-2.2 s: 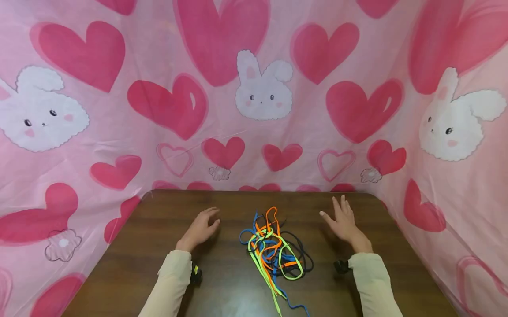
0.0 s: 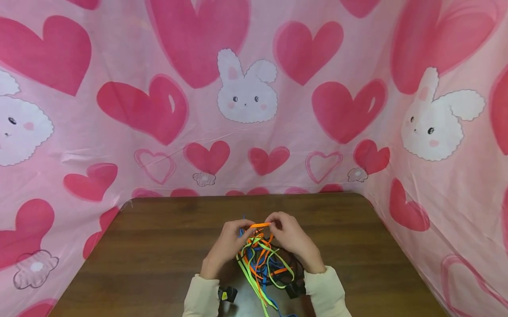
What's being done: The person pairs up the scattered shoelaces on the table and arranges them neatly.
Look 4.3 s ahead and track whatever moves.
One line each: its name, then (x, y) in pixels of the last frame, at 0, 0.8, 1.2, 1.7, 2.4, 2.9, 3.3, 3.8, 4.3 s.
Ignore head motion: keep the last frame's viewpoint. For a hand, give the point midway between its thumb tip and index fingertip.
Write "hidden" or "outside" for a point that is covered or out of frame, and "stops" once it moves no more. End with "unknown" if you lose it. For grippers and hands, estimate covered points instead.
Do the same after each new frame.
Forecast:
orange shoelace: (261, 225) (265, 219) (266, 217) (266, 210) (257, 211) (254, 208) (249, 207) (244, 207) (244, 207)
left hand: (257, 231) (249, 220) (245, 214) (227, 208) (196, 213) (182, 207) (171, 205) stops
right hand: (267, 228) (280, 223) (287, 226) (301, 218) (318, 208) (327, 208) (325, 207) (320, 207) (320, 207)

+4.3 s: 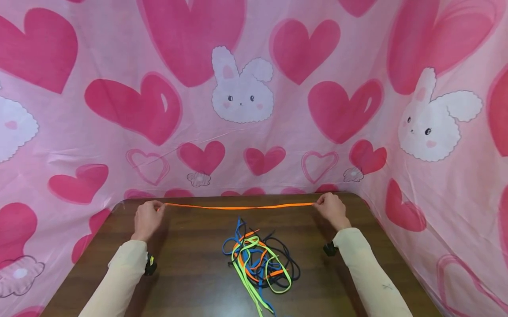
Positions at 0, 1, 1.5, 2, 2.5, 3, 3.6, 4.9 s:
orange shoelace: (242, 264) (242, 264) (242, 264) (242, 264) (242, 264) (242, 264) (242, 264) (257, 227)
left hand: (161, 207) (167, 213) (165, 214) (166, 213) (183, 208) (229, 224) (242, 234) (254, 228)
right hand: (316, 207) (320, 210) (320, 209) (320, 209) (307, 203) (264, 239) (261, 254) (252, 230)

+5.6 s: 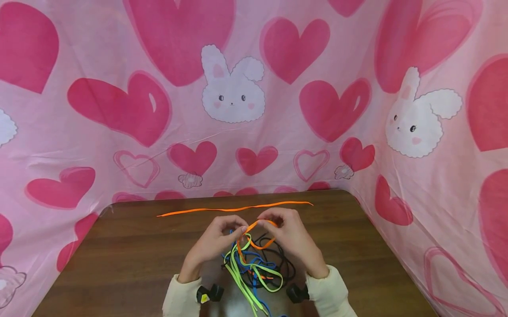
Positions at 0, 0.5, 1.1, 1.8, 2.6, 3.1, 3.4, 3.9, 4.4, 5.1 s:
orange shoelace: (254, 225) (255, 219) (255, 213) (253, 208) (250, 204) (247, 202) (246, 202) (246, 205) (245, 206) (243, 207)
left hand: (247, 233) (242, 227) (235, 220) (224, 214) (211, 207) (199, 207) (194, 206) (188, 208) (180, 210) (170, 211)
right hand: (256, 225) (266, 218) (275, 213) (280, 210) (288, 207) (293, 205) (296, 204) (301, 203) (306, 203) (314, 205)

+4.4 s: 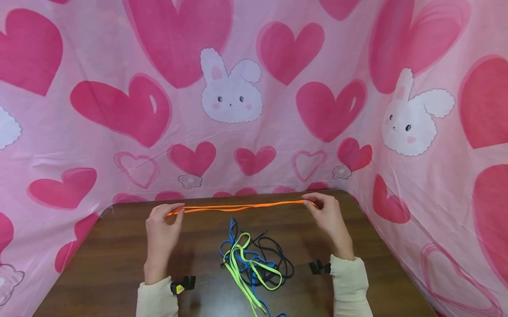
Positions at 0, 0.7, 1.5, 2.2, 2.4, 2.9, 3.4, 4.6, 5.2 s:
orange shoelace: (244, 205) (242, 207) (238, 203) (234, 213) (232, 217) (231, 213) (230, 214) (233, 212) (234, 211)
left hand: (180, 209) (170, 210) (157, 203) (149, 212) (148, 217) (146, 219) (145, 219) (150, 224) (153, 217)
right hand: (304, 202) (311, 204) (318, 203) (315, 207) stops

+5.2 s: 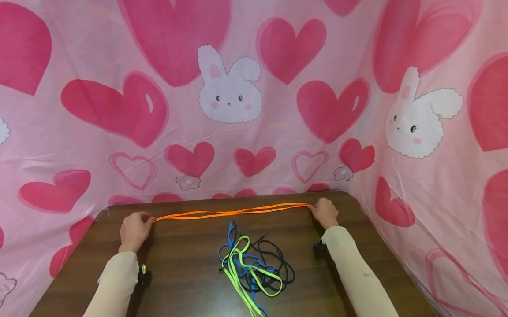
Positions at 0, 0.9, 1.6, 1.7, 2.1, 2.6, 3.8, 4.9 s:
blue shoelace: (239, 259) (239, 259) (239, 259) (235, 240) (233, 235) (236, 227) hidden hidden
left hand: (149, 220) (217, 230) (228, 237) (227, 238) (228, 235) (234, 223) (170, 198) (158, 198)
right hand: (313, 210) (267, 224) (245, 249) (244, 250) (236, 248) (230, 243) (257, 230) (286, 219)

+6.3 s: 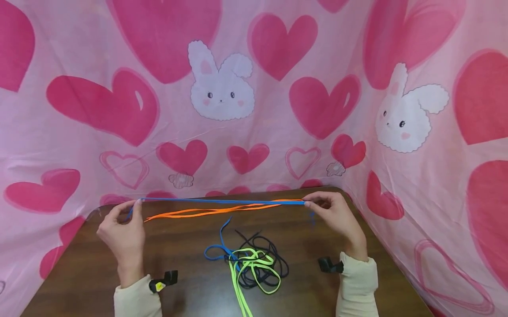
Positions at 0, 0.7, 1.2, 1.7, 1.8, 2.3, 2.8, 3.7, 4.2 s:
blue shoelace: (224, 201) (225, 200) (220, 200) (222, 209) (222, 209) (224, 217) (223, 214) (224, 223) (225, 224)
left hand: (132, 199) (126, 202) (116, 200) (122, 212) (125, 215) (135, 227) (138, 223) (137, 237) (138, 236)
right hand: (306, 204) (315, 202) (318, 202) (315, 206) (313, 208) (309, 210) (305, 210) (309, 218) (310, 217)

